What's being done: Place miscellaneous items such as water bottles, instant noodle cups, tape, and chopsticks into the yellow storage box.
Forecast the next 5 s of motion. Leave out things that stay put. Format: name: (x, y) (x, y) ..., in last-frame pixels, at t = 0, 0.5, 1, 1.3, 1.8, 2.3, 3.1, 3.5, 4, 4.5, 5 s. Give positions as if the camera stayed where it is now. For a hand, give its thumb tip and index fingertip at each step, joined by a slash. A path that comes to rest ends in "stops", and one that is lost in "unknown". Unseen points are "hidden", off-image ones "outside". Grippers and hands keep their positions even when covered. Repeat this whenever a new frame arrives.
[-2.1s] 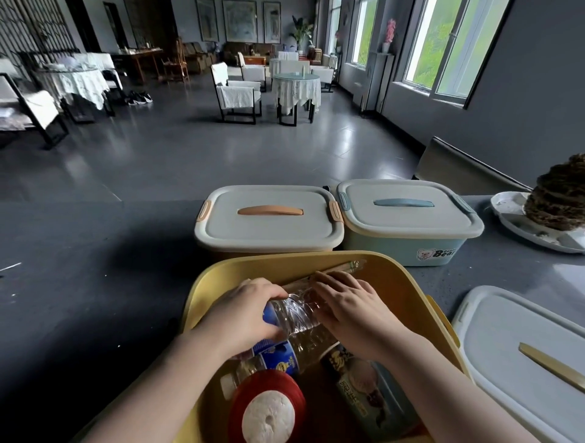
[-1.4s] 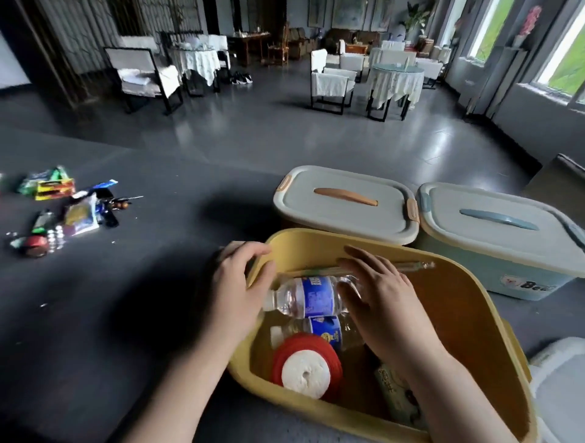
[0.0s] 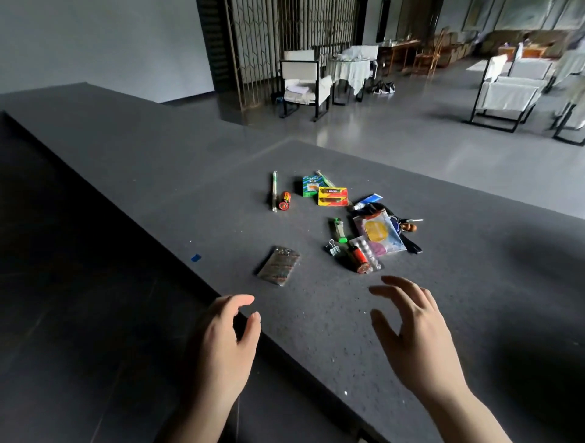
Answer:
wrapped chopsticks: (274, 191) (274, 191) (273, 189) (281, 184) (310, 152) (547, 288) hidden outside outside outside outside
large red battery: (285, 200) (285, 200) (284, 196) (289, 200) (325, 196) (567, 434) hidden hidden outside hidden hidden
left hand: (257, 313)/(255, 302) (249, 214)/(251, 208) (279, 192)/(271, 190) (275, 191)/(271, 191) (293, 165)/(290, 166) (478, 295)/(466, 291) outside outside outside outside outside
right hand: (373, 319)/(371, 296) (301, 226)/(302, 216) (278, 188)/(290, 182) (282, 194)/(293, 190) (312, 187)/(323, 180) (530, 380)/(571, 389) unknown

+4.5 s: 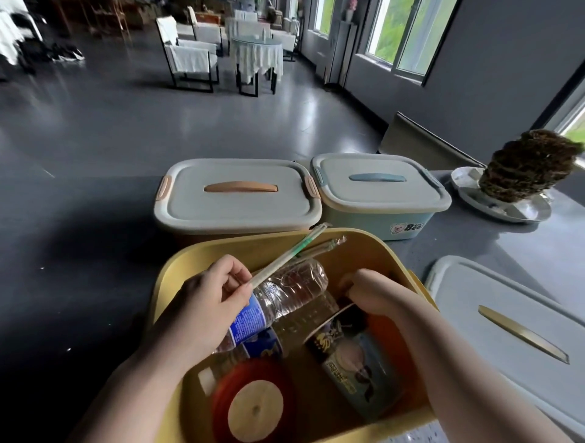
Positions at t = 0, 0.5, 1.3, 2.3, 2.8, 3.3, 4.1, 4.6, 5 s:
wrapped chopsticks: (282, 260) (283, 273) (269, 271) stops
green-capped lighter: outside outside outside outside outside outside outside outside (164, 392)
left hand: (250, 282)/(249, 283) (254, 265)/(253, 267) outside unknown
right hand: (354, 291)/(338, 289) (328, 278)/(331, 263) outside/(106, 440) outside outside outside outside outside outside

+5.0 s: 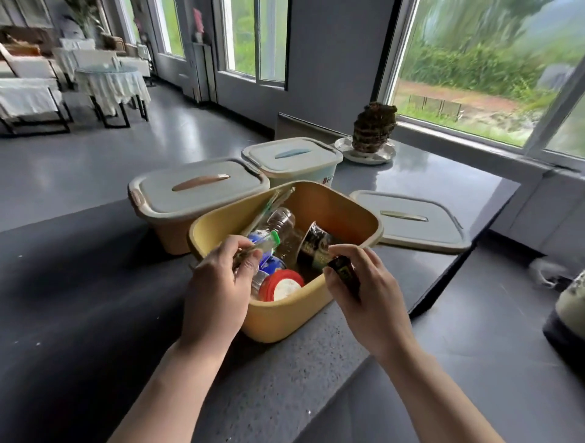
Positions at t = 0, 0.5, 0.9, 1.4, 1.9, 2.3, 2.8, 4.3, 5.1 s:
large red battery: (343, 272) (308, 240) (315, 280) hidden hidden hidden hidden hidden hidden
green-capped lighter: (259, 248) (265, 231) (270, 248) (274, 258) (283, 258) (281, 259) hidden hidden hidden
left hand: (258, 252)/(252, 249) (265, 237)/(264, 233) (273, 244)/(261, 243) (281, 255)/(270, 251) (276, 256)/(272, 251) (273, 253)/(271, 243) (196, 287)/(193, 285) outside outside
right hand: (326, 268)/(328, 250) (299, 237)/(299, 224) (302, 276)/(294, 265) (305, 276)/(291, 271) (299, 230)/(293, 229) (297, 236)/(291, 236) (267, 254)/(259, 249) outside outside

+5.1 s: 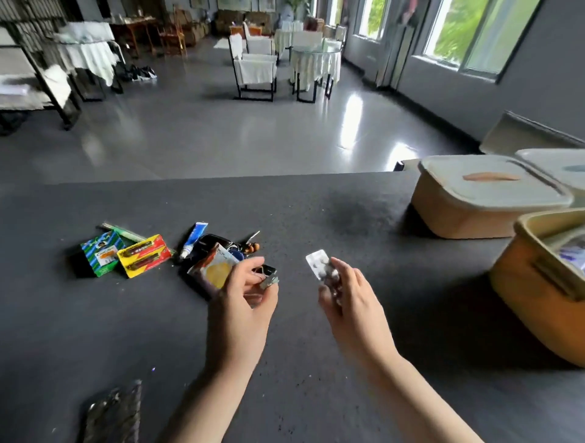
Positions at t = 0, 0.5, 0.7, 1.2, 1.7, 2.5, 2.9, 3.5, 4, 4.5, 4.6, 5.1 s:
yellow storage box: (547, 283) (547, 283) (547, 283) (547, 283) (547, 283) (557, 307) (442, 311) (373, 303) (399, 285) (387, 289) stops
binder clip: (267, 278) outside outside outside outside hidden hidden hidden hidden hidden hidden hidden
narrow pill blister pack: (324, 272) (576, 264) outside (534, 327) (412, 351) stops
wide printed foil blister pack: (113, 416) (113, 416) (113, 416) (113, 416) (113, 416) (113, 416) (113, 416) (113, 416) (113, 416) (121, 406) (128, 400) (153, 349)
left hand: (275, 286)/(265, 262) (583, 261)/(576, 239) outside outside outside outside/(570, 241) (432, 271)/(402, 240) (301, 282)/(298, 242) (305, 265)/(293, 243) (163, 386)/(107, 369) (163, 388)/(116, 364) (177, 351)/(143, 316)
right hand: (321, 286)/(329, 258) outside outside outside outside outside (567, 286)/outside (495, 272)/(510, 245) (462, 253)/(489, 227) (233, 320)/(230, 291) (220, 315)/(221, 289) (200, 291)/(233, 248)

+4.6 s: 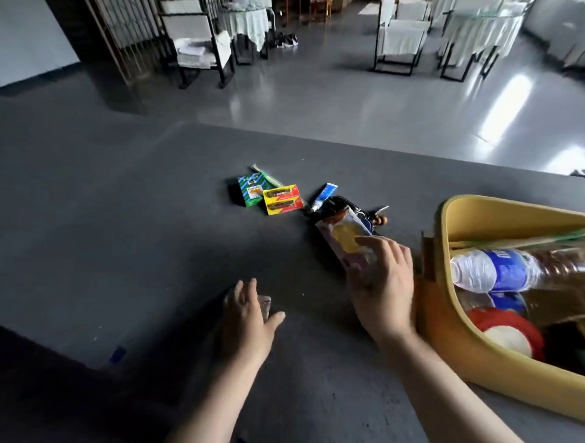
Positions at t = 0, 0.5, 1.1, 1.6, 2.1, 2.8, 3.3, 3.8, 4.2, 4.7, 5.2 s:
wide printed foil blister pack: (254, 309) (273, 274) (319, 206) outside (564, 269) (547, 321) (526, 320) stops
colorful wet wipe packet: (347, 237) (340, 230) (385, 177) (582, 300) (544, 358) stops
small beige cardboard box: hidden hidden (344, 244) (344, 244) (344, 244) (344, 244) (344, 244) (332, 247) (310, 254) (289, 226) (366, 181)
black gel pen: hidden hidden hidden (368, 242) (368, 242) (368, 242) (368, 242) (368, 242) (353, 243) (342, 255) (470, 193)
left hand: (281, 311)/(252, 278) (295, 287)/(274, 249) (341, 214)/(316, 181) outside/(577, 213) outside outside (333, 239)/(337, 228) (337, 254)/(335, 224) (321, 263)/(309, 239) (306, 233)/(284, 215) (397, 192)/(366, 175)
right hand: (353, 268)/(358, 245) (322, 244)/(362, 214) (357, 191)/(403, 159) (574, 327)/outside outside outside (363, 245)/(356, 222) (371, 241)/(371, 232) (353, 243)/(361, 242) (351, 265)/(340, 265) (490, 227)/(468, 241)

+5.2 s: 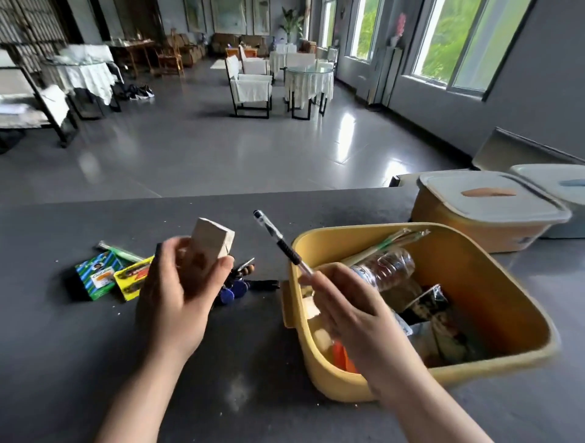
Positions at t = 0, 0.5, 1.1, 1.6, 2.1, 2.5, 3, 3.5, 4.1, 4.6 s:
small beige cardboard box: (207, 251) (337, 249) (356, 258) (348, 261) (348, 261) (348, 261) (348, 261) (348, 261) (348, 261) hidden
black gel pen: (288, 249) (367, 310) (370, 312) (370, 312) (370, 312) (370, 312) (370, 312) (370, 312) (370, 312) hidden
bunch of keys with car fob: (238, 282) (238, 282) (238, 282) (238, 282) (228, 276) (233, 283) (148, 321) (159, 315) (172, 335) (238, 245)
small blue tube: (196, 257) (196, 257) (196, 257) (196, 257) (196, 257) (196, 257) (196, 257) (200, 279) (199, 308) (312, 239)
left hand: (228, 263)/(202, 247) (356, 271)/(334, 234) (357, 262)/(349, 250) (206, 271)/(208, 260) (218, 277)/(217, 270) (241, 284)/(231, 282) (130, 314)/(136, 304) (162, 312)/(145, 292) (177, 334)/(165, 312) (248, 238)/(241, 212)
right hand: (309, 278)/(301, 292) (381, 305)/(377, 297) (390, 288)/(387, 281) (273, 286)/(265, 272) (221, 305)/(215, 283) (249, 309)/(240, 287) (190, 279)/(189, 250) (184, 284)/(198, 276) (183, 313)/(198, 313) (296, 243)/(310, 246)

